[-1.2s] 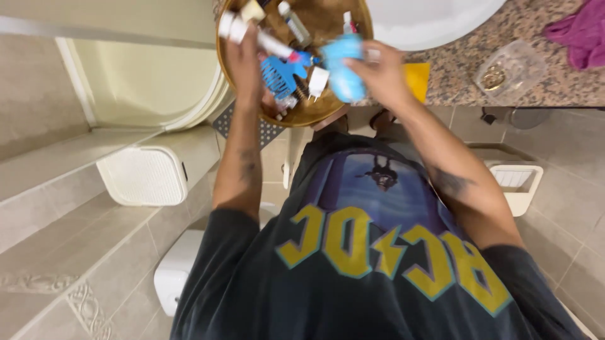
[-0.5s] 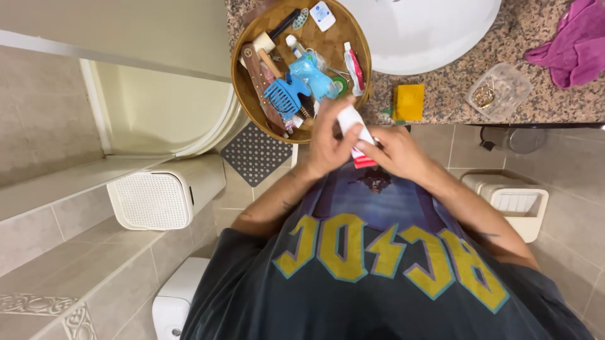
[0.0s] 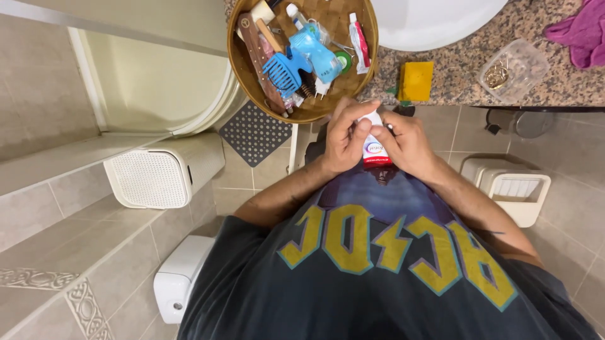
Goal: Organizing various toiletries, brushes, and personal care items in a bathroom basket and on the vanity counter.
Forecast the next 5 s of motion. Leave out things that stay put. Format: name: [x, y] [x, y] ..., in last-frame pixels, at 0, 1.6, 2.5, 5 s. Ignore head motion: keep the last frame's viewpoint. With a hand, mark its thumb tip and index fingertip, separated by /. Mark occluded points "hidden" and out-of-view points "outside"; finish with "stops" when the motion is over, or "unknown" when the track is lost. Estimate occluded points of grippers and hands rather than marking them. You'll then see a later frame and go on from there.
right hand: [371, 129]/[374, 125] [564, 27]/[529, 43] [462, 10]/[458, 33] [450, 44]/[455, 54]

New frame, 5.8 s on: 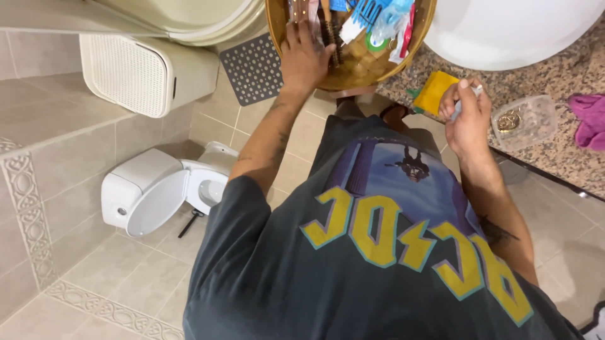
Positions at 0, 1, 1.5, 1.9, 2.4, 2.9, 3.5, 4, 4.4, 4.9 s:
lint roller with black handle: hidden hidden hidden hidden hidden hidden [328, 21] [364, 47] [368, 54] [405, 71]
small pale gray tube: [463, 102] [466, 101] [468, 102] [470, 104] [472, 104] [481, 114] [478, 114] [477, 122] [479, 126] [481, 162]
brown studded leather basket strap: [300, 11] [348, 33] [343, 29] [372, 0] stops
pinkish clear plastic bag: hidden [321, 7] [353, 4] [384, 1] stops
left hand: [343, 49]/[314, 16] [330, 51]/[334, 33] [319, 25]/[318, 6] [299, 9]/[299, 2] [305, 14]/[305, 8] outside [313, 17]/[337, 9] [363, 72]/[367, 27] [368, 79]/[373, 36] [400, 45]/[436, 45]
right hand: [463, 83]/[461, 96] [468, 79]/[464, 92] [473, 78]/[466, 92] [474, 80]/[468, 94] [477, 81]/[470, 95] [487, 91]/[479, 105] [486, 92]/[478, 105] [485, 101]/[477, 112] [488, 106]/[481, 117] [493, 142]/[484, 151]

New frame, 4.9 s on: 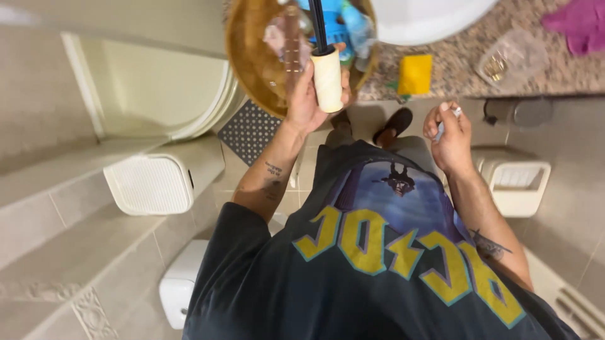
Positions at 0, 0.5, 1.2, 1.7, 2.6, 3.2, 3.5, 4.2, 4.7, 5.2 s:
lint roller with black handle: [326, 77] [461, 133] [532, 144] [604, 136] outside outside outside outside outside outside
small pale gray tube: [443, 127] [534, 169] outside outside hidden hidden outside outside outside outside
left hand: [309, 60]/[343, 46] [465, 115]/[481, 121] [550, 129]/[550, 130] outside outside outside outside outside outside outside
right hand: [445, 105]/[442, 116] [567, 150]/[546, 162] outside outside outside outside outside outside outside outside

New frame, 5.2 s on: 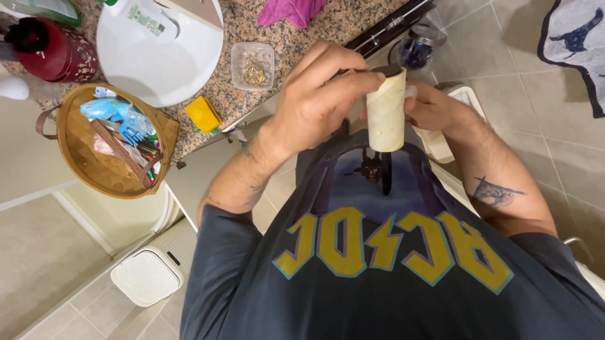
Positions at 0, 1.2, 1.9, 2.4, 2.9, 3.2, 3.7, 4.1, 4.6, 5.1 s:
lint roller with black handle: [386, 111] [397, 117] [402, 109] [384, 103] [371, 79] [391, 76] [423, 56] [404, 54] [359, 57] [136, 187]
used white lint sheet: hidden hidden hidden [349, 89] [356, 78] [360, 39] [342, 90] [331, 85] [329, 144] [167, 240]
small pale gray tube: [410, 92] hidden hidden [403, 88] [420, 109] [443, 111] [455, 97] [440, 97] [356, 110] [256, 159]
left hand: [359, 86]/[370, 75] [362, 127]/[366, 99] [371, 131]/[368, 88] [351, 92]/[351, 89] [339, 85]/[339, 86] [345, 32]/[347, 32] [420, 77]/[424, 43] [418, 109]/[417, 54] [339, 140]/[331, 133] [139, 234]/[146, 234]
right hand: [413, 107]/[371, 108] [420, 112]/[376, 105] [412, 118]/[380, 106] [407, 102]/[365, 107] [406, 121]/[399, 125] [424, 122]/[419, 128] [437, 102]/[427, 110] [422, 103]/[413, 104] [337, 120]/[332, 122] [246, 169]/[259, 172]

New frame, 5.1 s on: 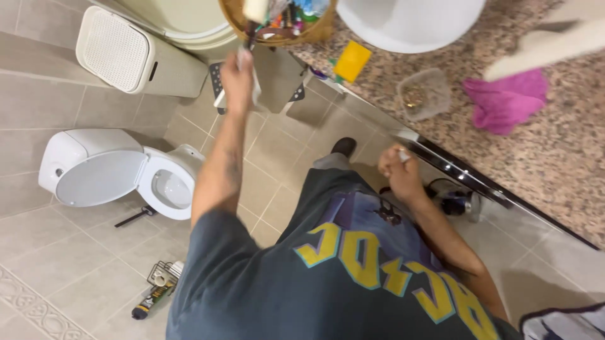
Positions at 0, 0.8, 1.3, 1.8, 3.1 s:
lint roller with black handle: [254, 11] outside stops
used white lint sheet: [251, 87] [440, 217] [547, 321] [536, 277] hidden
small pale gray tube: [404, 156] [464, 212] hidden hidden hidden
left hand: [249, 56]/[248, 61] [468, 150]/[458, 170] [554, 323]/[568, 320] [498, 267]/[501, 264] [510, 285]/[534, 274]
right hand: [389, 150]/[387, 162] [493, 194]/[473, 202] [535, 298]/[533, 284] [520, 267]/[518, 257] [525, 270]/[507, 238]

